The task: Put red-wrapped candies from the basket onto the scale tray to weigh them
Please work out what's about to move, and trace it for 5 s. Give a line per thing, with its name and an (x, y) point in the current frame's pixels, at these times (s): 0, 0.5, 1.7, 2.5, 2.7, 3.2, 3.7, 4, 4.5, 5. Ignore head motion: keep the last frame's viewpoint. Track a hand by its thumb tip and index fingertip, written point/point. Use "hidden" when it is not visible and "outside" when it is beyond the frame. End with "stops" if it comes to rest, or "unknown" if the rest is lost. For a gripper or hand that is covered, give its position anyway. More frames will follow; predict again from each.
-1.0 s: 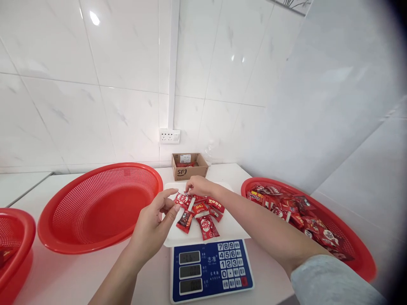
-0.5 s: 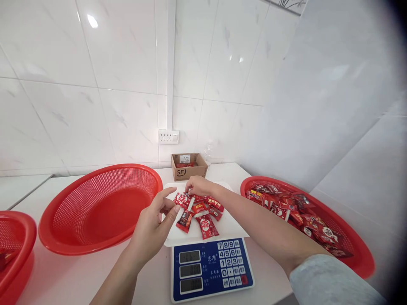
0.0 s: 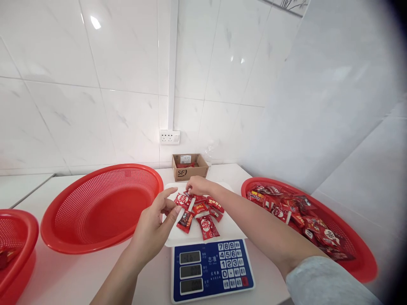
red and black wrapped candy: (185, 221) (185, 221) (185, 221) (185, 221) (185, 221) (192, 219) (194, 221) (188, 208) (148, 201) (148, 201)
red candy packet with white face print: (184, 201) (184, 201) (184, 200) (183, 201) (183, 201) (183, 201) (183, 201) (183, 201) (183, 201) (170, 190)
small red candy with blue-white label: hidden hidden hidden (198, 225) (224, 223) (276, 224) hidden hidden hidden hidden
left hand: (178, 206)/(176, 190) (177, 206)/(177, 191) (175, 204)/(176, 191) (198, 228)/(191, 240) (198, 231)/(195, 242) (193, 221)/(194, 219) (192, 225)/(196, 220) (179, 214)/(189, 205) (176, 204)/(178, 188) (175, 189)/(173, 185)
right hand: (186, 194)/(186, 192) (185, 194)/(186, 192) (177, 187)/(178, 185) (202, 222)/(207, 225) (229, 219)/(232, 225) (271, 221)/(266, 216) (264, 226)/(258, 218) stops

